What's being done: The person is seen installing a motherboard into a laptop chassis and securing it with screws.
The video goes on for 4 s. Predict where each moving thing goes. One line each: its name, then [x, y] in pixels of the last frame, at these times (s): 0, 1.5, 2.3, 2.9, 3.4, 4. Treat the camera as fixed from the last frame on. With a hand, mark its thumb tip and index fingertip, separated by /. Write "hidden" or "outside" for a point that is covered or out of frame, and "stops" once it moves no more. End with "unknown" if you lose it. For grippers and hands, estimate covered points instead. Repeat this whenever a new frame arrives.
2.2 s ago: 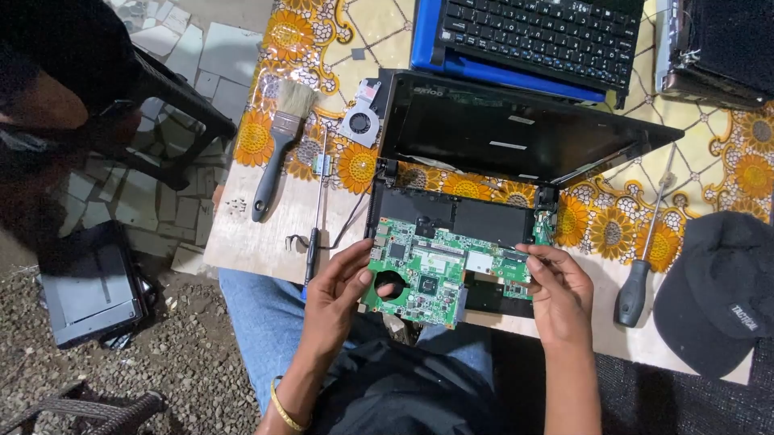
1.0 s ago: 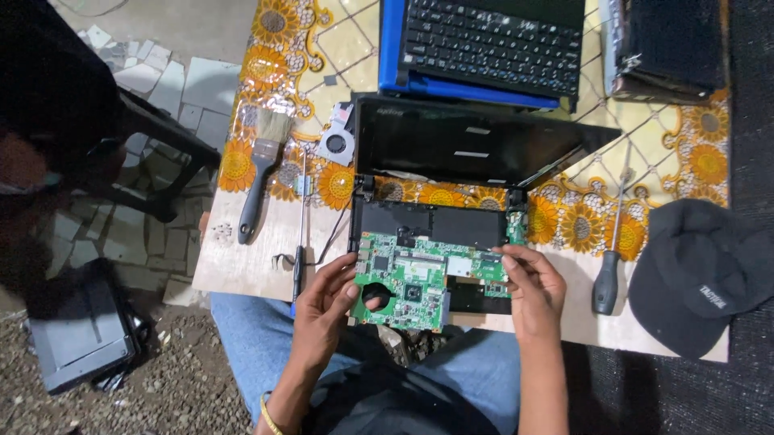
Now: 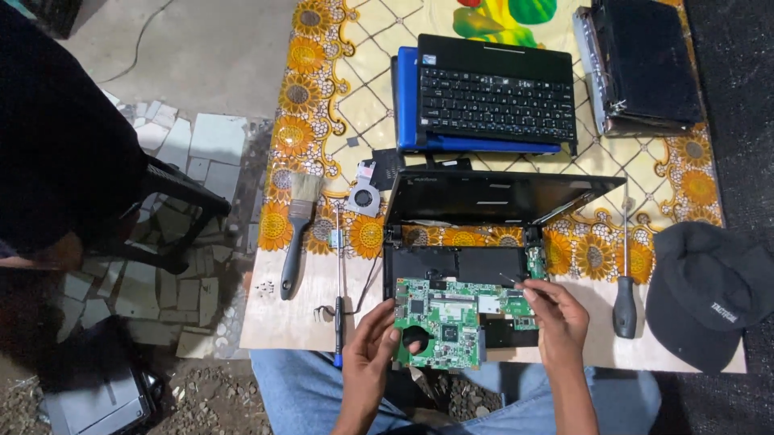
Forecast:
black keyboard palmrest panel: [496, 94] [502, 77] outside outside outside [524, 86]
right hand: [527, 293]/[527, 283] [581, 94]/[587, 94] outside/[754, 220] [590, 281]/[582, 308] [710, 217]/[696, 237] [600, 95]/[607, 127]

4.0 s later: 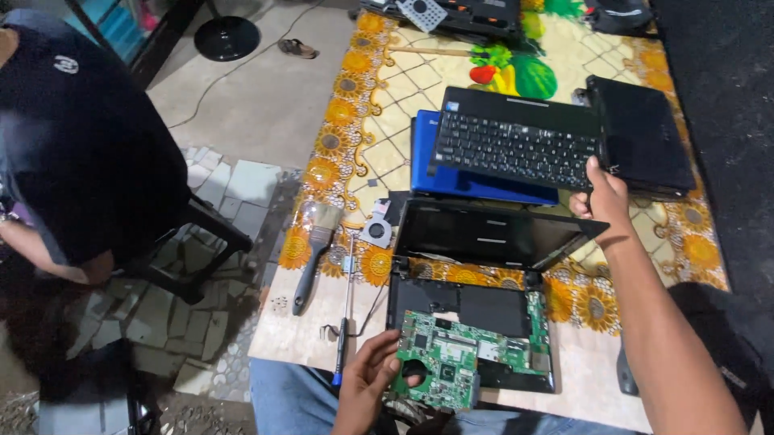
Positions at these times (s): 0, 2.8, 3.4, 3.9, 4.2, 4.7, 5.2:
green laptop motherboard: [455, 356] [448, 427] [489, 380] [486, 387] stops
black keyboard palmrest panel: [518, 141] [506, 166] stops
silver cooling fan: [376, 230] [359, 221] [430, 394] [445, 422] [449, 425] stops
left hand: [398, 361]/[396, 334] [373, 235]/[351, 230] outside/[424, 368] outside/[444, 393] outside/[452, 399] outside/[469, 399] outside/[459, 393]
right hand: [590, 157]/[598, 184] outside/[455, 432] [521, 377]/[519, 370] [516, 379]/[523, 375] [513, 386]/[506, 386] [515, 388]/[517, 374] [515, 395]/[514, 401]

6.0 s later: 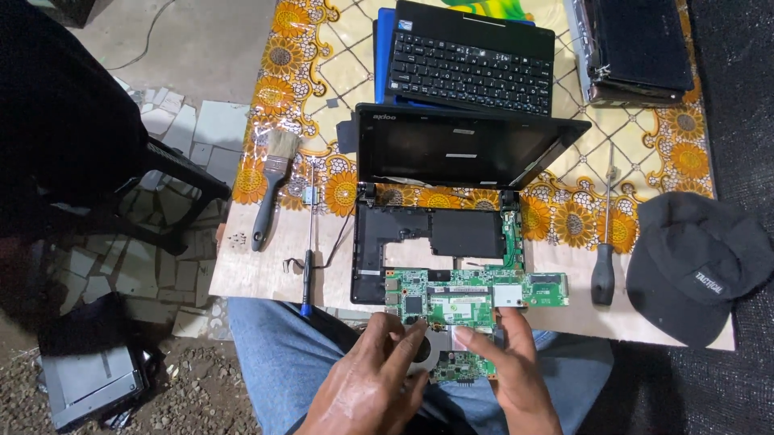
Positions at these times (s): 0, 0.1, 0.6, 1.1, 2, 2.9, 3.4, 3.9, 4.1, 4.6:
green laptop motherboard: [461, 315] [462, 314] [458, 315] [458, 314] [454, 316] [453, 319] [453, 321] [446, 325] [455, 325] [452, 333]
left hand: [426, 376]/[424, 319] [425, 375]/[421, 317] [409, 339]/[395, 343] [404, 334]/[401, 331] [406, 332]/[395, 341] [405, 334]/[383, 349] [412, 334]/[424, 324] [419, 333]/[416, 330] [418, 337]/[423, 325] [417, 341]/[416, 330]
right hand: [462, 327]/[471, 302] [463, 325]/[478, 310] [459, 328]/[478, 326] [452, 334]/[483, 331] [444, 337]/[496, 321] [444, 339]/[496, 322] [445, 341]/[488, 321] [433, 346]/[480, 324] [436, 343]/[481, 327] [431, 347]/[455, 355]

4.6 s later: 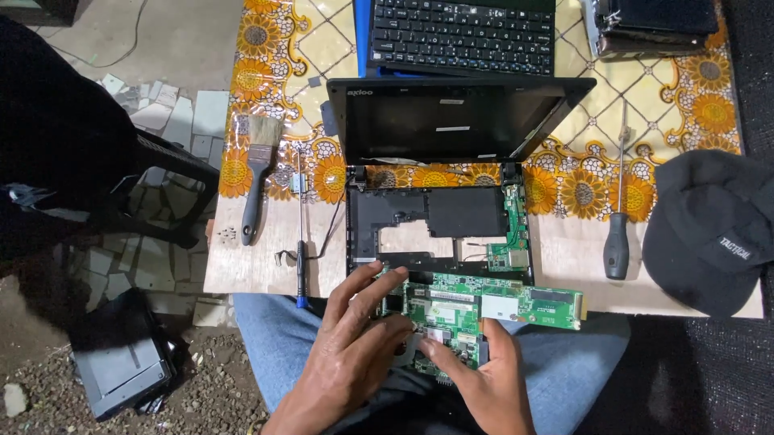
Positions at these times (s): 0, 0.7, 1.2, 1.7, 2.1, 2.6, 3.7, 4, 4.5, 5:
green laptop motherboard: [452, 318] [437, 316] [438, 315] [436, 317] [431, 311] [434, 319] [436, 324] [436, 323] [440, 322] [443, 323]
silver cooling fan: [408, 349] [399, 367] [391, 355] [387, 362] [387, 355] [386, 359] [391, 365] stops
left hand: [409, 333]/[407, 322] [416, 343]/[400, 337] [399, 332]/[397, 330] [402, 333]/[399, 341] [398, 323]/[396, 330] [359, 313]/[359, 291] [399, 339]/[361, 274] [391, 343]/[354, 280] [393, 341]/[353, 275] [394, 344]/[360, 291]
right hand: [430, 334]/[456, 340] [418, 347]/[431, 329] [430, 340]/[476, 307] [424, 346]/[453, 335] [417, 337]/[453, 337] [421, 345]/[452, 328] [430, 347]/[486, 322] [430, 351]/[484, 326] [434, 346]/[490, 323] [438, 335]/[491, 316]

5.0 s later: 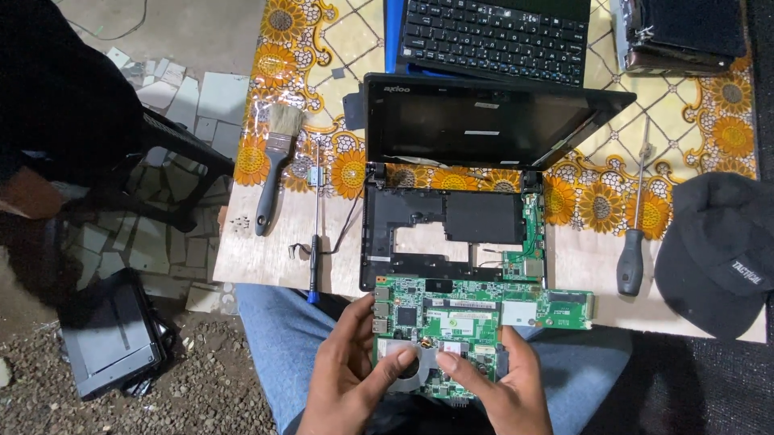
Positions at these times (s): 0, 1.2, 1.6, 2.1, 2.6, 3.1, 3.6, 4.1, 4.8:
green laptop motherboard: [457, 329] hidden [479, 298] [482, 304] [493, 308] [500, 315] [489, 302] [474, 310] [475, 315]
silver cooling fan: [406, 365] hidden [428, 320] [430, 325] [440, 328] [445, 333] [431, 315] [417, 330] [420, 340]
left hand: [409, 347]/[373, 290] [317, 243]/[310, 246] [311, 260]/[308, 263] [340, 135]/[347, 124] [338, 82]/[351, 79] [350, 74]/[349, 72] [350, 238]/[356, 231] [416, 301]/[446, 288] [428, 318]/[454, 295]

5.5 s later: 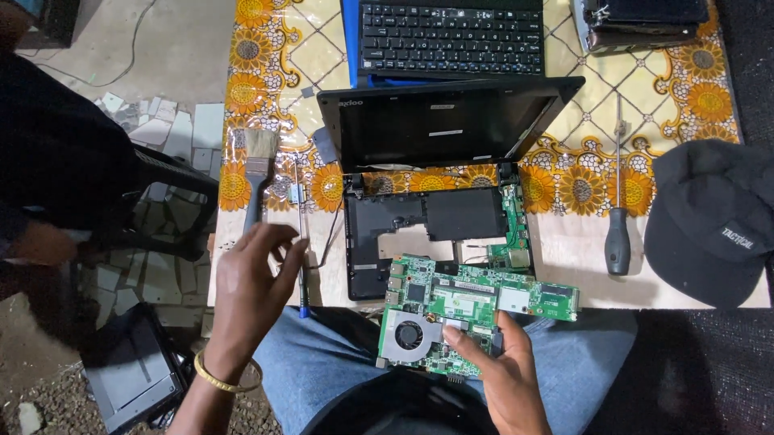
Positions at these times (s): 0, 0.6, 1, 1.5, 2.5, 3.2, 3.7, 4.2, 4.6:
green laptop motherboard: [462, 311] [470, 303] [418, 250] [388, 252] [430, 272] [436, 267] [436, 267] [439, 265] [445, 257]
silver cooling fan: [409, 336] [418, 324] [372, 274] [345, 273] [385, 291] [389, 288] [392, 287] [396, 283] [400, 272]
thin screwdriver with blue-tipped black handle: [301, 239] [294, 243] [251, 281] [240, 300] [241, 286] [242, 293] [244, 299] [250, 347] [327, 359]
left hand: [302, 245]/[298, 243] [286, 304]/[291, 302] [246, 318]/[257, 331] [232, 340]/[242, 344] [240, 314]/[236, 304] [243, 321]/[235, 314] [244, 330]/[236, 322] [253, 357]/[259, 348] [302, 390]/[306, 382]
right hand: [452, 327]/[502, 313] [459, 318]/[509, 304] [408, 270]/[452, 249] [372, 266]/[424, 245] [412, 287]/[467, 271] [418, 286]/[471, 268] [419, 286]/[474, 268] [422, 282]/[477, 264] [435, 268]/[481, 258]

